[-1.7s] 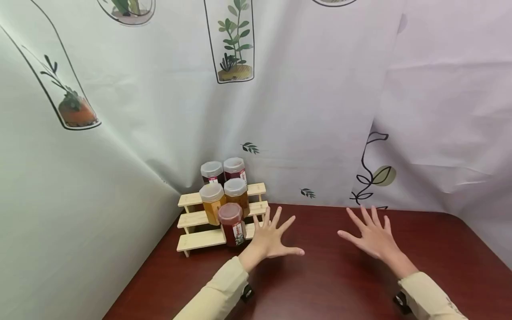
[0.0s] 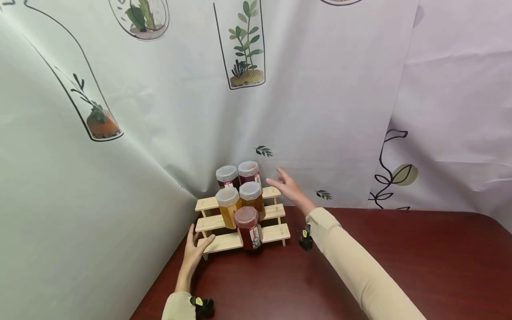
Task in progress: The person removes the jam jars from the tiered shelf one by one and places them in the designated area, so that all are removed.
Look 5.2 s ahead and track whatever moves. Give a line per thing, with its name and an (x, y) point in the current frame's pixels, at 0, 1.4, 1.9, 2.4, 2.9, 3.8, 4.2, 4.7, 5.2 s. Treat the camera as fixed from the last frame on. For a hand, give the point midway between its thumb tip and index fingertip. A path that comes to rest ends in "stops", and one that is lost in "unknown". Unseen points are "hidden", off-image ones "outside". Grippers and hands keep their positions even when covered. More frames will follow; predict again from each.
dark red jam jar with white lid: (249, 173) (250, 174) (249, 174) (266, 174) (297, 172) (367, 193) (370, 206) stops
right hand: (270, 173) (247, 175) (247, 176) (263, 173) (296, 172) (368, 192) (375, 203) stops

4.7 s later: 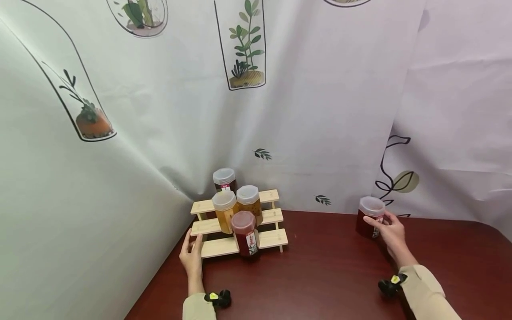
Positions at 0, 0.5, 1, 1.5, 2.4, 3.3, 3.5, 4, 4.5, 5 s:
dark purple jam jar: (225, 181) (225, 181) (225, 181) (225, 181) (225, 181) (224, 181) (224, 181) (229, 180) (254, 165) (308, 164)
right hand: (376, 215) (376, 213) (380, 193) (345, 173) (241, 168) (219, 173) (219, 175) (224, 171) (250, 149) (308, 146)

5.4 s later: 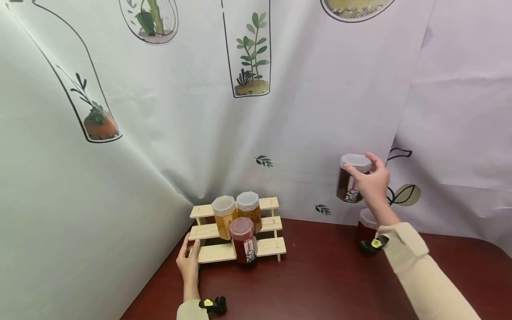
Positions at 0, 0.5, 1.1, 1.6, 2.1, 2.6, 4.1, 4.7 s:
dark purple jam jar: (352, 178) (396, 192) (409, 221) (403, 232) (402, 232) stops
right hand: (356, 157) (404, 173) (417, 203) (412, 219) (413, 212) (383, 185) (245, 204) (249, 203)

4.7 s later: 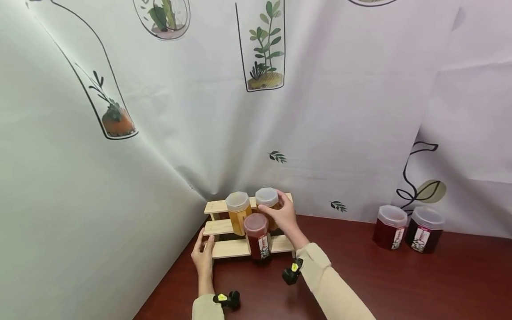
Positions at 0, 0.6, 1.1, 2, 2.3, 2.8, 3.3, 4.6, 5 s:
amber jam jar: (268, 206) (289, 208) (321, 211) (387, 245) (395, 245) (398, 243) stops
right hand: (262, 199) (286, 199) (320, 202) (391, 235) (399, 236) (402, 235) (406, 224) (277, 197) (237, 190)

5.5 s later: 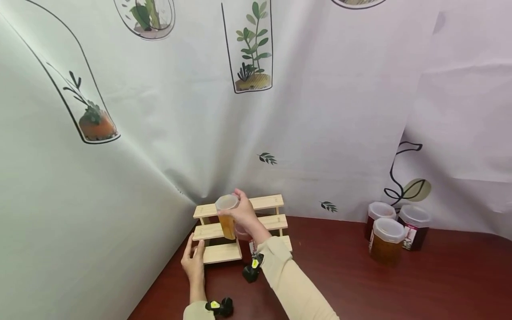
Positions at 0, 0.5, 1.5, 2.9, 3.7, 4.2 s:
yellow jam jar: (229, 216) (229, 217) (299, 167) (440, 237) (427, 250) (427, 249)
right hand: (222, 202) (219, 204) (300, 149) (450, 218) (436, 233) (442, 227)

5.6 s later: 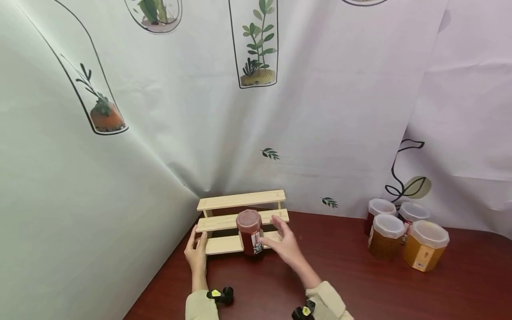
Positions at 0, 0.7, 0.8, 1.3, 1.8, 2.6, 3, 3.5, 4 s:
red jam jar with pinkish lid: (250, 233) (250, 232) (250, 233) (255, 234) (283, 235) (355, 247) (382, 256) (410, 262) (414, 266)
right hand: (263, 229) (246, 234) (246, 234) (250, 234) (279, 236) (356, 248) (381, 261) (411, 269) (417, 277)

